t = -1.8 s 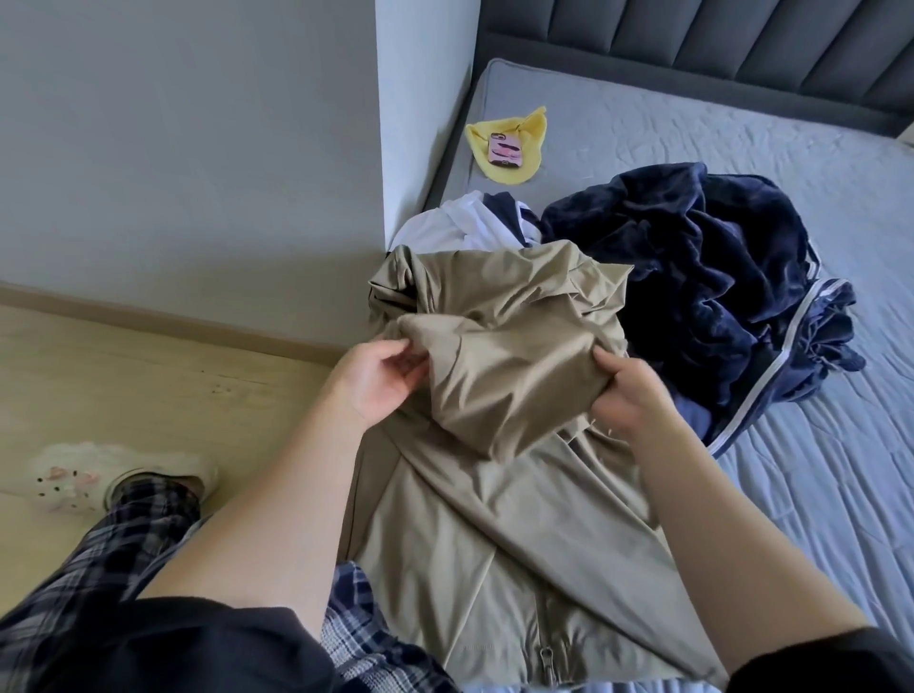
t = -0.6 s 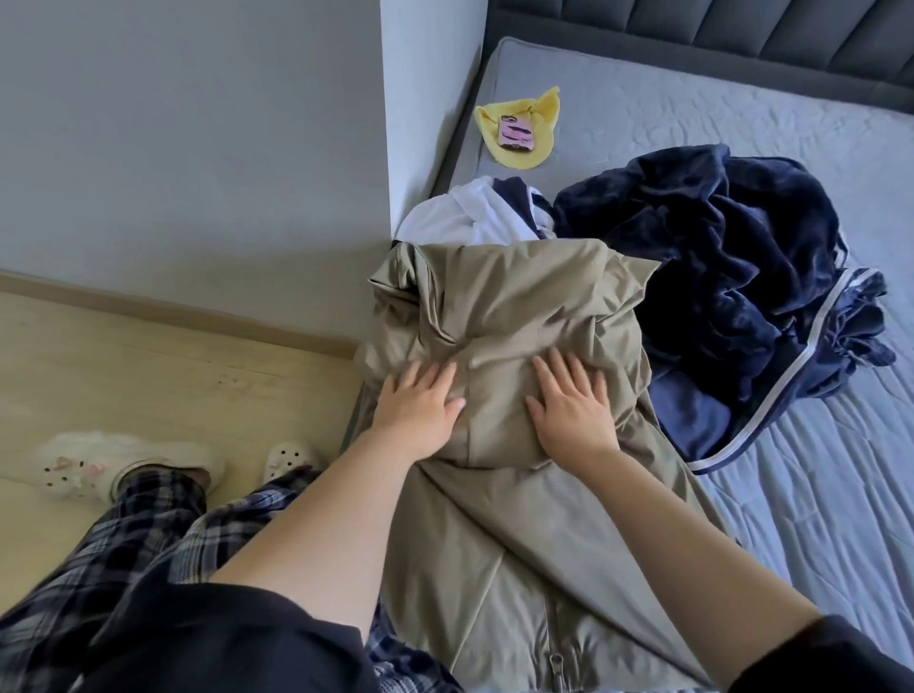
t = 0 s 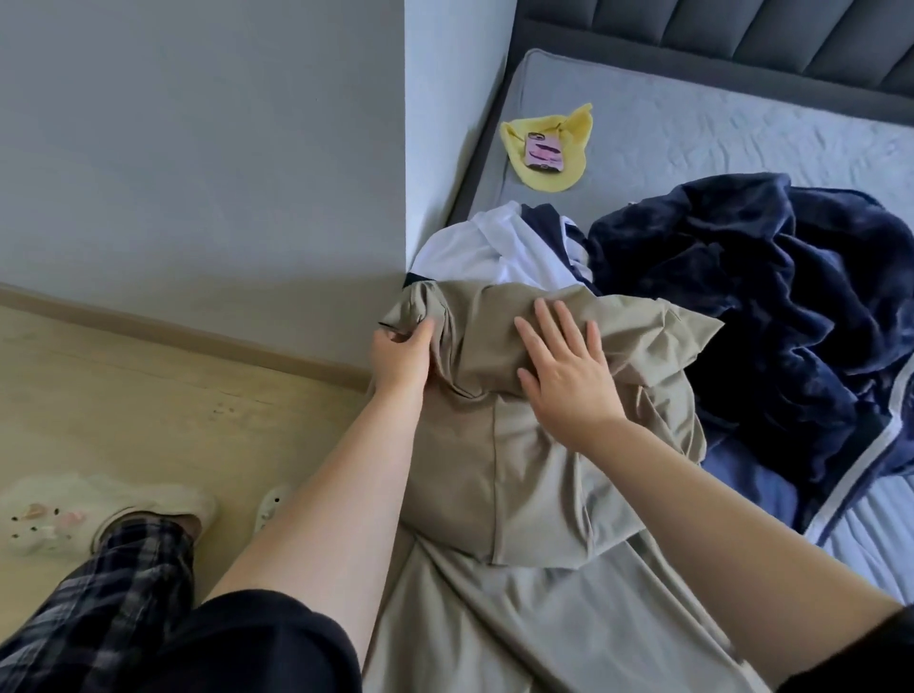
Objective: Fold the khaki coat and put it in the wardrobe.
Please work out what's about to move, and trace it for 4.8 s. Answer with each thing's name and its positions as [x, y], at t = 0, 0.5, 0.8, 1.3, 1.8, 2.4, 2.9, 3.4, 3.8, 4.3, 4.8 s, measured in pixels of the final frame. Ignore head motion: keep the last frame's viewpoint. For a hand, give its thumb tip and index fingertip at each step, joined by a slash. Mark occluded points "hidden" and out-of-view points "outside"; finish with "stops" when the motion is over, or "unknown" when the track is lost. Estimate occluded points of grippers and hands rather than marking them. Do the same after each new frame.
khaki coat: [528, 493] [533, 480] [542, 479] [539, 486] [557, 497] [556, 583] [553, 595] [544, 583] [546, 584] [543, 579] [527, 586]
left hand: [428, 319]/[419, 332] [394, 319]/[386, 276] [441, 359]/[429, 341] [449, 338]/[442, 318] [418, 260]/[427, 252] [411, 534]/[440, 521] [518, 479]/[511, 420] [457, 476]/[437, 422] [431, 465]/[408, 417] [383, 419]/[370, 396] [364, 414]/[368, 434]
right hand: [523, 366]/[524, 315] [544, 345]/[563, 295] [605, 327]/[625, 291] [620, 325]/[612, 319] [671, 278]/[662, 273] [671, 529]/[657, 504] [571, 447]/[562, 415] [635, 447]/[656, 417] [550, 453]/[562, 408] [550, 453]/[561, 413] [475, 433]/[490, 430]

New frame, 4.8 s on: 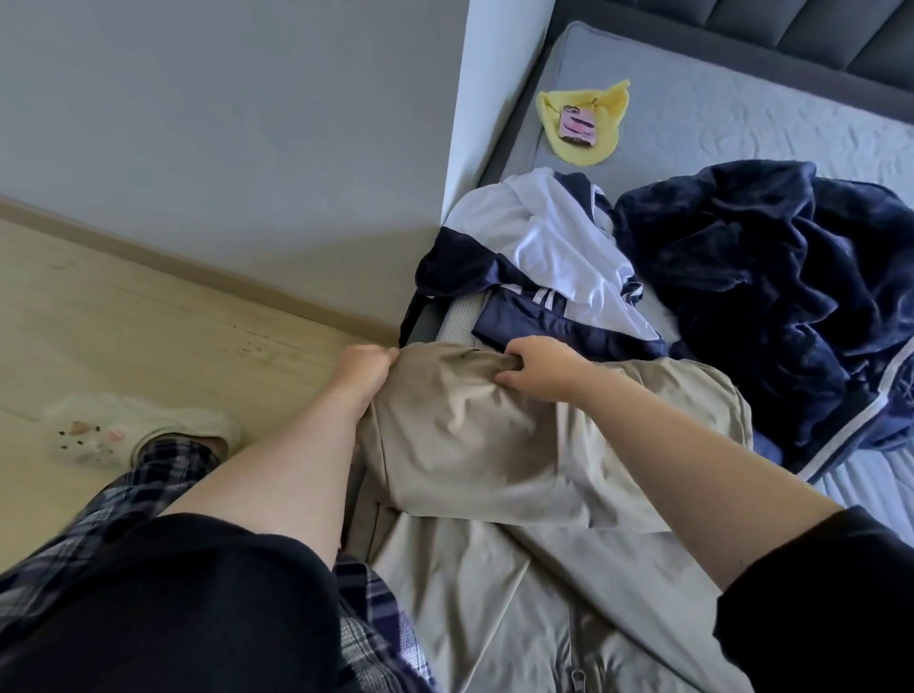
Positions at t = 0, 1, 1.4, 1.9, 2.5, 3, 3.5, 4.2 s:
khaki coat: [531, 507] [558, 531] [563, 510] [558, 397] [527, 415] [514, 417] [510, 419] [518, 425]
left hand: [396, 348]/[398, 365] [468, 409]/[445, 384] [457, 378]/[448, 370] [439, 310]/[448, 305] [358, 399]/[368, 375] [561, 418]/[558, 371] [553, 453]/[556, 398] [544, 449]/[545, 398]
right hand: [495, 373]/[509, 372] [523, 379]/[553, 386] [597, 407]/[598, 390] [655, 320]/[645, 313] [641, 480]/[628, 427] [598, 477]/[610, 447] [694, 399]/[686, 402] [704, 453]/[713, 489]

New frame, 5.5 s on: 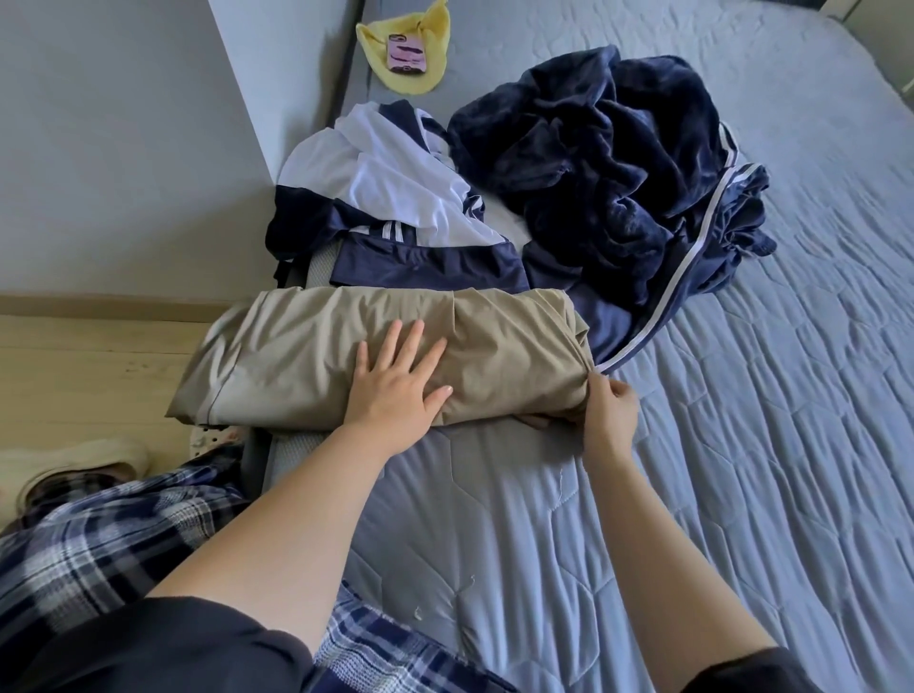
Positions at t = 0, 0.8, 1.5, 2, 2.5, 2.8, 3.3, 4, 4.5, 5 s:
khaki coat: [400, 357] [475, 342] [400, 370] [413, 372] [419, 375] [416, 376] [417, 380] [405, 379] [417, 384] [415, 386]
left hand: [446, 383]/[438, 335] [538, 386]/[555, 343] [318, 280]/[357, 313] [339, 364]/[345, 339] [413, 338]/[414, 312] [395, 359]/[372, 311] [380, 362]/[369, 323] [305, 319]/[304, 341] [409, 353]/[395, 314] [395, 366]/[383, 324]
right hand: [588, 376]/[587, 390] [610, 292]/[615, 294] [397, 332]/[377, 334] [442, 338]/[435, 325] [441, 343]/[447, 309] [435, 296]/[435, 303] [457, 286]/[462, 306] [471, 305]/[466, 330] [470, 310]/[470, 332] [465, 303]/[457, 316]

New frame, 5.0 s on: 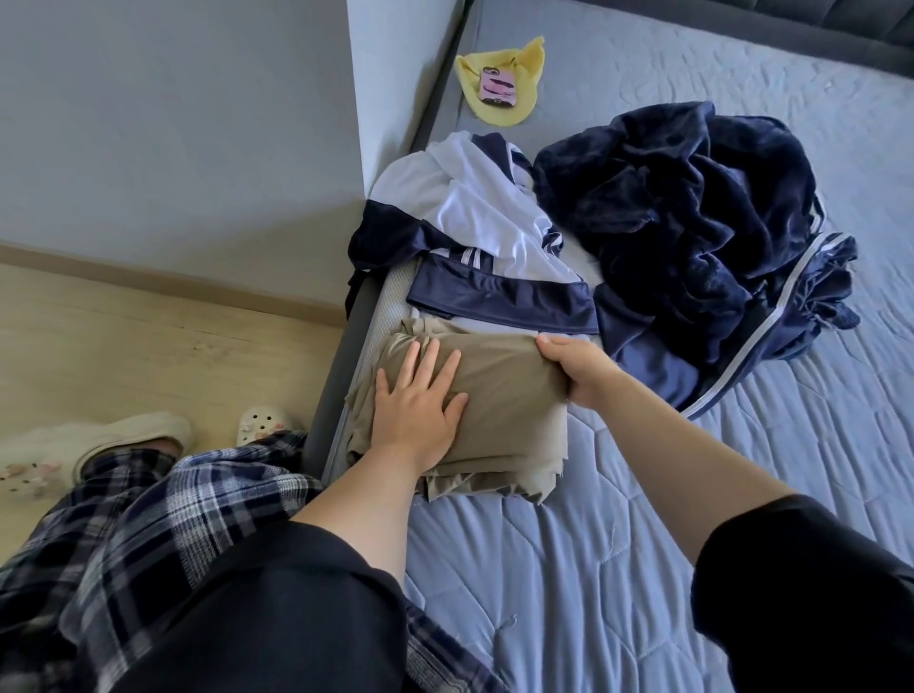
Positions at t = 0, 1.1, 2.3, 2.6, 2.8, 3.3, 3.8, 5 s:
left hand: [459, 389]/[452, 346] [414, 357]/[397, 340] [414, 351]/[407, 370] [385, 348]/[384, 366] [382, 380]/[392, 388] [397, 345]/[407, 368] [367, 355]/[404, 382] [436, 389]/[448, 409]
right hand: [534, 337]/[524, 349] [428, 348]/[429, 320] [520, 374]/[502, 352] [523, 372]/[517, 348] [521, 373]/[494, 352] [518, 370]/[483, 347] [438, 348]/[420, 345] [555, 356]/[566, 371]

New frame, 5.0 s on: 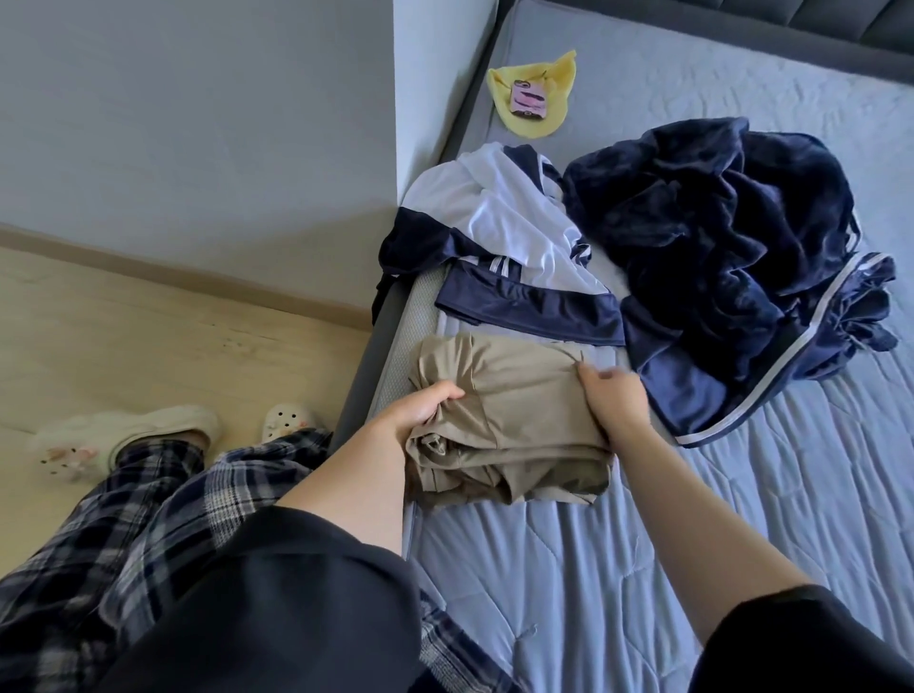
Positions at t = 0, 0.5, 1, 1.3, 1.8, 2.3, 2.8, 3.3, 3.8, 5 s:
khaki coat: [511, 417] [510, 422] [521, 290] [478, 369] [482, 381] [475, 378] [467, 382] [459, 391] [456, 395] [458, 380]
left hand: [461, 394]/[473, 414] [462, 396]/[464, 421] [510, 314]/[502, 292] [497, 451]/[508, 401] [453, 351]/[422, 376] [408, 365]/[409, 378] [399, 359]/[394, 377] [477, 364]/[470, 317] [461, 350]/[448, 319] [467, 369]/[468, 332]
right hand: [580, 366]/[591, 382] [570, 367]/[582, 353] [604, 298]/[571, 302] [586, 347]/[566, 367] [515, 388]/[525, 402] [491, 379]/[506, 390] [522, 341]/[520, 384] [545, 339]/[542, 348] [533, 304]/[536, 290] [485, 394]/[477, 379]

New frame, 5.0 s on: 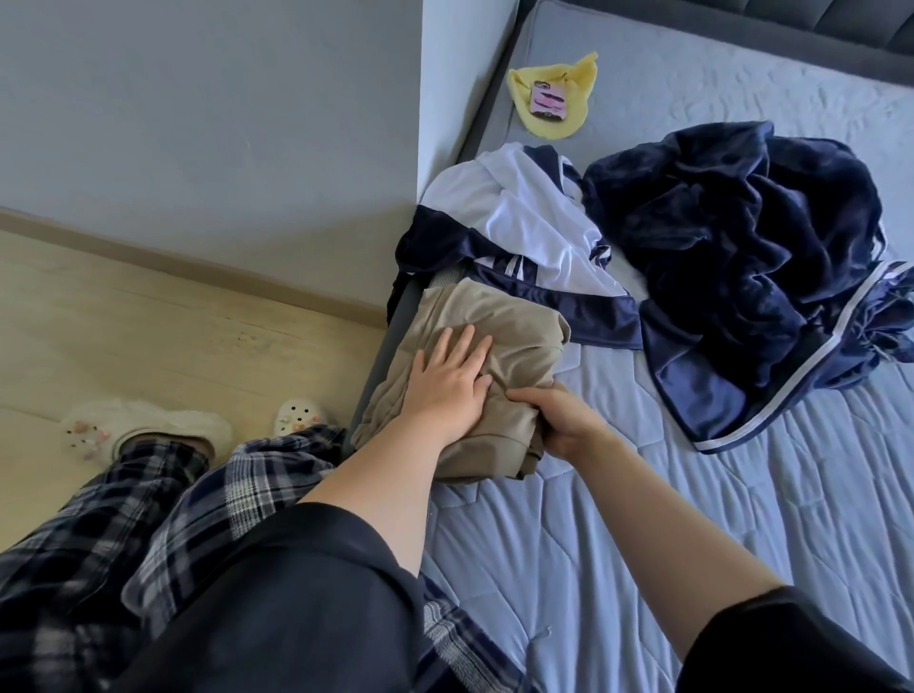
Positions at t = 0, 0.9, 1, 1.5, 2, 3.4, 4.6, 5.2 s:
khaki coat: [474, 379] [61, 198] outside outside hidden hidden hidden hidden
left hand: [484, 368]/[485, 331] outside outside outside unknown
right hand: [502, 393]/[494, 378] [88, 192]/[97, 168] outside outside unknown

